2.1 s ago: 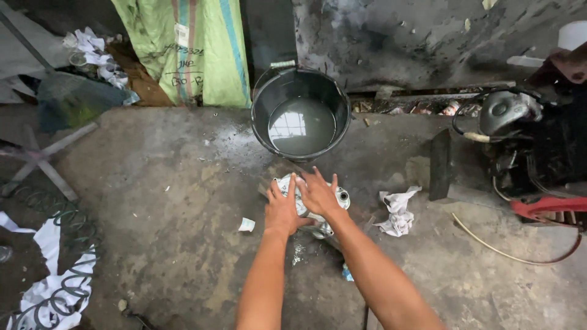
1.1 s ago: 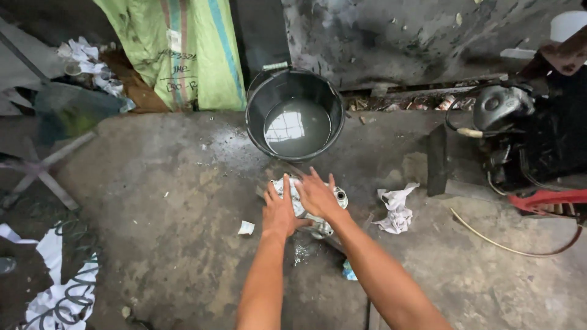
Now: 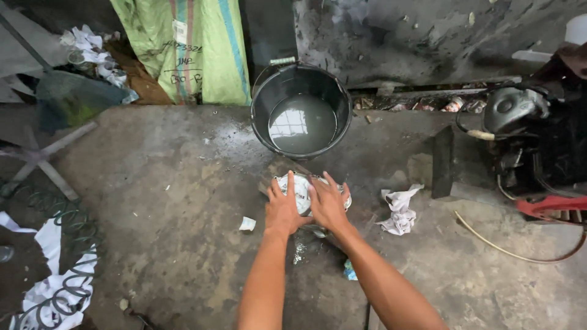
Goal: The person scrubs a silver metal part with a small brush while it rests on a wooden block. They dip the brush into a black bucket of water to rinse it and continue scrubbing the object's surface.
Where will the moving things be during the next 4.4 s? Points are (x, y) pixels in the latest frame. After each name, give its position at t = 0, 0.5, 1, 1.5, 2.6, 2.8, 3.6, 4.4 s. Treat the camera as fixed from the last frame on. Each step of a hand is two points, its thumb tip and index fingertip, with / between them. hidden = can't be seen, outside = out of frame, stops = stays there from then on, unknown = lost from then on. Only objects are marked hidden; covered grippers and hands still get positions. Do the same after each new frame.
right hand: (310, 187)/(310, 181) (316, 197)/(314, 190) (317, 200)/(316, 187) (323, 216)/(321, 194) (322, 198)/(318, 188) (338, 213)/(329, 199) (325, 202)/(322, 190) (326, 201)/(319, 186)

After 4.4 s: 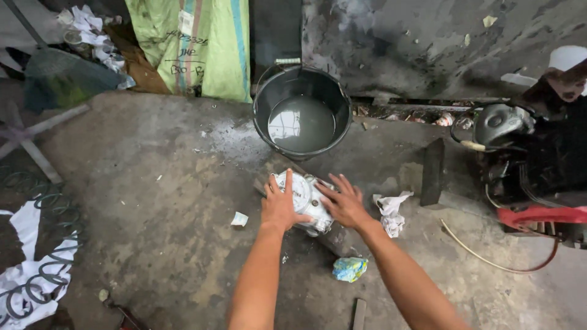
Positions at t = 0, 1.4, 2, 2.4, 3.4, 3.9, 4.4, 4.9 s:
right hand: (321, 200)/(315, 185) (341, 207)/(331, 194) (335, 203)/(325, 191) (328, 196)/(317, 186) (308, 235)/(321, 212) (318, 229)/(323, 207) (309, 226)/(321, 202) (312, 223)/(323, 198)

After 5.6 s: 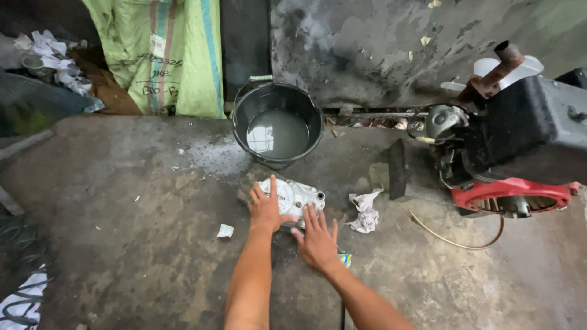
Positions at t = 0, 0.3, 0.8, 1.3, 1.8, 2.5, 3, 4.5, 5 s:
left hand: (297, 220)/(271, 177) (293, 221)/(274, 180) (290, 221)/(283, 185) (292, 222)/(283, 186) (292, 221)/(283, 183) (290, 221)/(283, 184) (292, 221)/(283, 184) (290, 221)/(276, 181) (286, 219)/(275, 182)
right hand: (293, 231)/(305, 208) (292, 226)/(304, 203) (292, 224)/(302, 200) (288, 230)/(302, 207) (291, 232)/(302, 208) (298, 217)/(309, 197) (285, 229)/(300, 206) (294, 228)/(305, 208) (292, 230)/(302, 212)

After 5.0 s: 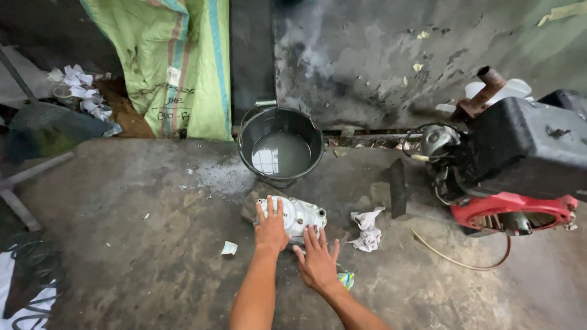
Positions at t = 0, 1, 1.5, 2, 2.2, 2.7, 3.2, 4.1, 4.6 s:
right hand: (294, 248)/(305, 230) (294, 243)/(307, 221) (297, 238)/(307, 217) (299, 234)/(310, 215) (295, 237)/(309, 219) (294, 243)/(305, 223) (291, 239)/(305, 219) (299, 223)/(310, 207) (299, 221)/(309, 207)

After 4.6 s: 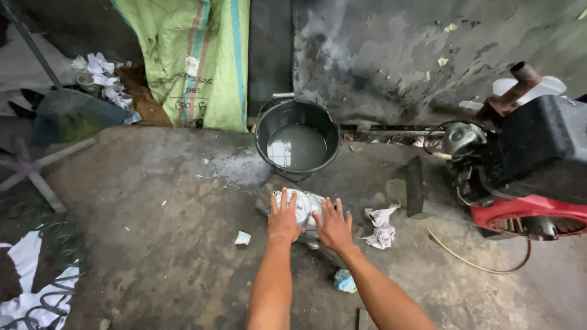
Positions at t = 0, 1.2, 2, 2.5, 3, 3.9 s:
right hand: (313, 214)/(323, 201) (300, 245)/(316, 224) (312, 216)/(323, 202) (311, 218)/(322, 201) (310, 216)/(320, 203) (315, 227)/(320, 208)

